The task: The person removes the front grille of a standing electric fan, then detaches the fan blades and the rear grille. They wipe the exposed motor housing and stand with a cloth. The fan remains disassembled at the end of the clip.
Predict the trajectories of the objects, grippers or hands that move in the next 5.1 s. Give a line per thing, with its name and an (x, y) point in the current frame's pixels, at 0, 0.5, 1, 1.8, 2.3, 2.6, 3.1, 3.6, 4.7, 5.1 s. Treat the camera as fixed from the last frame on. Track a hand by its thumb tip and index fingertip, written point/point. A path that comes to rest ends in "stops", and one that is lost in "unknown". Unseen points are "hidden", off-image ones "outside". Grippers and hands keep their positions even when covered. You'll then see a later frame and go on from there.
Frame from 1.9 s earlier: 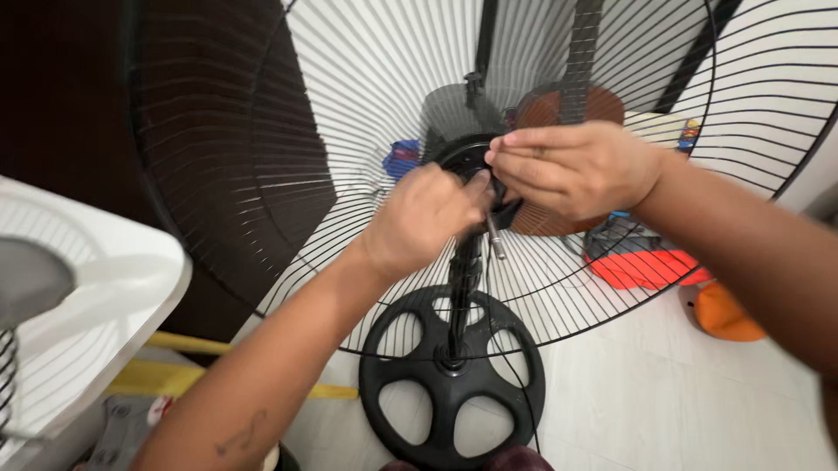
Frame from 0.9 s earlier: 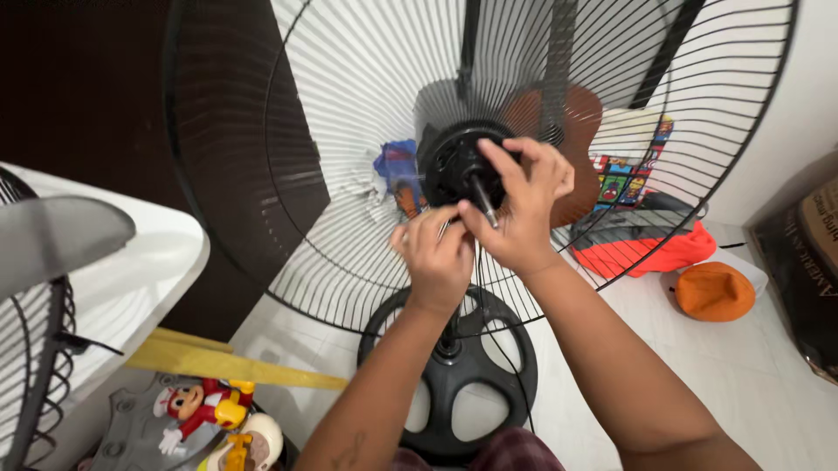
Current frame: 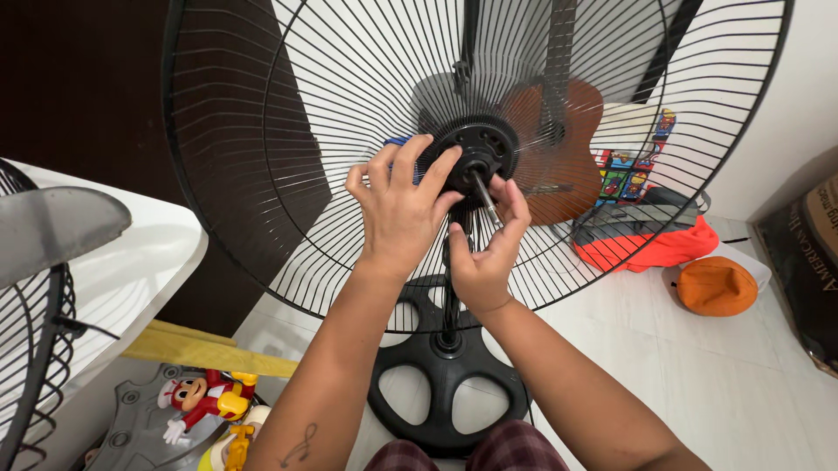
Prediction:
black wire rear fan grille: (471, 157) (471, 157) (471, 157) (471, 157) (471, 157) (473, 150) (475, 147) (475, 162) (456, 131) (472, 115)
black plastic lock nut: (474, 170) (478, 172) (475, 173) (475, 173) (476, 164) (474, 162) (478, 165) (492, 194) (460, 157) (478, 135)
left hand: (459, 194)/(452, 157) (448, 215)/(454, 161) (447, 234)/(451, 210) (445, 221)/(457, 205) (468, 195)/(458, 154) (458, 200)/(446, 151) (463, 212)/(459, 144) (495, 234)/(479, 153) (461, 212)/(431, 136) (458, 224)/(421, 185)
right hand: (457, 226)/(509, 180) (471, 240)/(532, 189) (479, 230)/(544, 170) (483, 247)/(552, 187) (669, 202)/(743, 198) (655, 198)/(666, 189) (653, 210)/(642, 213) (661, 239)/(653, 242) (614, 247)/(628, 230) (623, 234)/(629, 235)

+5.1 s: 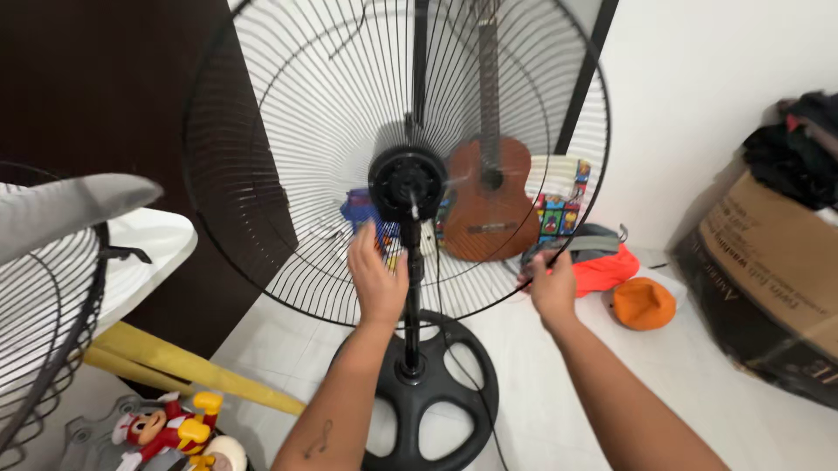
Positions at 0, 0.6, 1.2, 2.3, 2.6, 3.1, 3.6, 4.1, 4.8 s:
left hand: (404, 253)/(372, 223) (408, 238)/(375, 199) (395, 210)/(407, 163) (410, 216)/(413, 167) (406, 219)/(399, 181) (402, 217)/(408, 169) (420, 215)/(396, 185) (411, 212)/(410, 172) (422, 217)/(406, 177)
right hand: (536, 258)/(541, 258) (538, 264)/(538, 267) (540, 264)/(536, 266) (542, 265)/(532, 267) stops

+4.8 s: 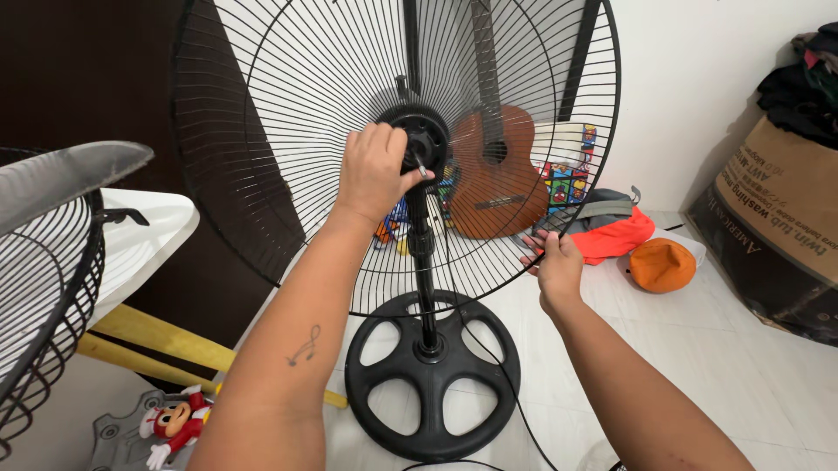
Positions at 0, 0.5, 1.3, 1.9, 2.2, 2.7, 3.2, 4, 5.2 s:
black wire rear fan grille: (409, 141) (408, 143) (414, 144) (409, 144) (412, 150) (424, 164) (419, 172) (443, 199) (628, 193)
black plastic lock nut: (416, 152) (419, 153) (421, 158) (422, 167) (424, 174) (422, 173) (427, 176) (440, 135) outside
left hand: (426, 182)/(406, 139) (419, 178)/(415, 131) (415, 196)/(400, 133) (433, 188)/(411, 144) (439, 193)/(409, 155) (451, 199)/(396, 159) (430, 195)/(414, 172) (432, 178)/(400, 164) (335, 51)/(338, 71)
right hand: (554, 232)/(539, 232) (555, 230)/(543, 231) (556, 232)/(542, 236) (559, 233)/(544, 236) (563, 235)/(550, 238) (578, 239)/(564, 241) (575, 249)/(562, 253) (648, 254)/(631, 263) outside

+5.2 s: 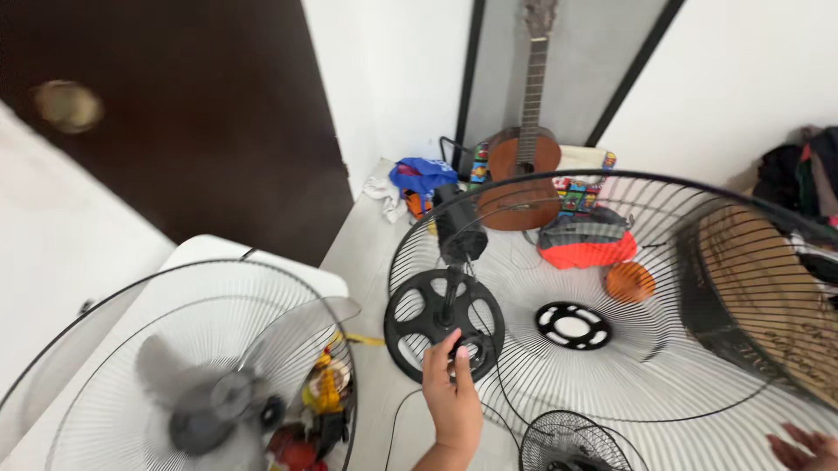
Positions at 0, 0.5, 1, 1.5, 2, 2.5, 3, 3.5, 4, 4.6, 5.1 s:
black wire rear fan grille: (576, 323) (481, 263) (140, 390) (193, 385) (184, 407) (174, 405) (169, 419) stops
black plastic lock nut: (471, 352) (249, 414) outside (121, 459) (134, 429) (122, 434) stops
grey cloth with navy trim: hidden outside outside outside outside outside outside outside (205, 320) (472, 241) (458, 218)
left hand: (460, 353)/(456, 337) (237, 421)/(234, 404) (61, 469)/(70, 454) (123, 451)/(124, 441) (128, 430)/(122, 419) outside outside outside outside (403, 223)/(377, 187) (405, 231)/(384, 215)
right hand: (817, 428)/(805, 431) (750, 326)/(737, 332) (303, 306)/(313, 319) (310, 313)/(324, 327) (299, 359)/(313, 368) (282, 395)/(313, 350) (220, 434)/(235, 395) outside/(168, 454) (318, 324)/(293, 300) (550, 245)/(530, 238) (527, 197)/(526, 191)

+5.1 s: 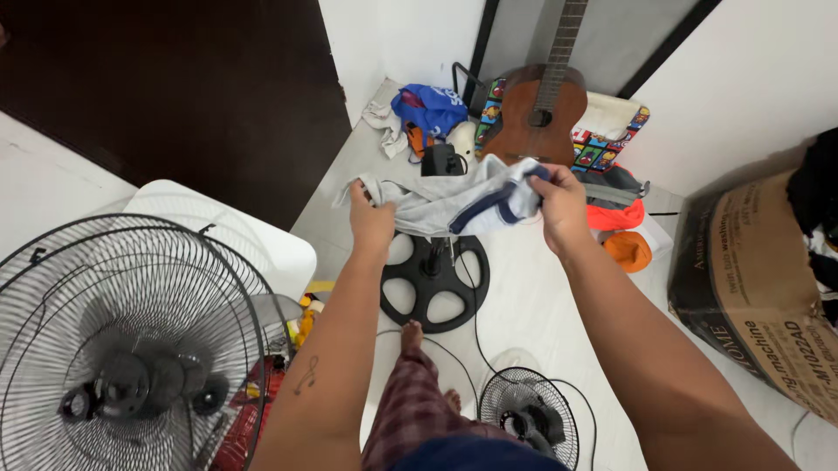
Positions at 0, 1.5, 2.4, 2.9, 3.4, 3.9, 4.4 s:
grey cloth with navy trim: (452, 199) (450, 185) (456, 213) (459, 254) (479, 307) (484, 306) (453, 269)
left hand: (391, 209)/(368, 185) (459, 173)/(422, 168) (428, 244)/(437, 246) (454, 262)/(460, 260) (455, 306)/(448, 302) (453, 327)/(452, 305) (441, 282)/(435, 275)
right hand: (534, 183)/(535, 174) (456, 177)/(477, 186) (460, 196)/(480, 180) (464, 247)/(472, 244) (495, 300)/(501, 298) (519, 296)/(522, 289) (463, 238)/(467, 245)

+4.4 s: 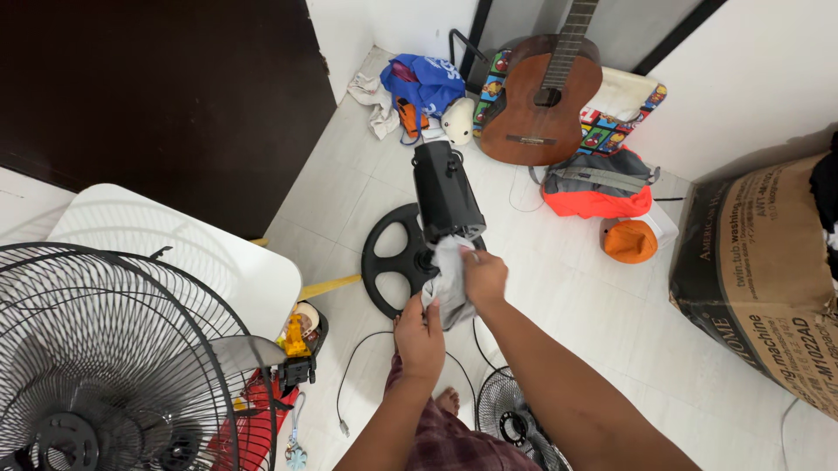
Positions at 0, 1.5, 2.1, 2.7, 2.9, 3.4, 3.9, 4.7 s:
grey cloth with navy trim: (449, 281) (456, 264) (461, 269) (463, 281) (464, 297) (465, 333) (430, 284) (447, 306)
left hand: (437, 302)/(430, 292) (429, 252)/(422, 239) (461, 263)/(457, 258) (459, 279)/(453, 273) (459, 301)/(452, 293) (421, 337)/(419, 329) (425, 307)/(413, 314) (404, 286)/(403, 291)
right hand: (461, 248)/(464, 253) (501, 247)/(494, 255) (471, 268)/(470, 270) (478, 285)/(471, 283) (482, 299)/(476, 298) (533, 294)/(521, 302) (452, 249)/(464, 249) (491, 288)/(508, 289)

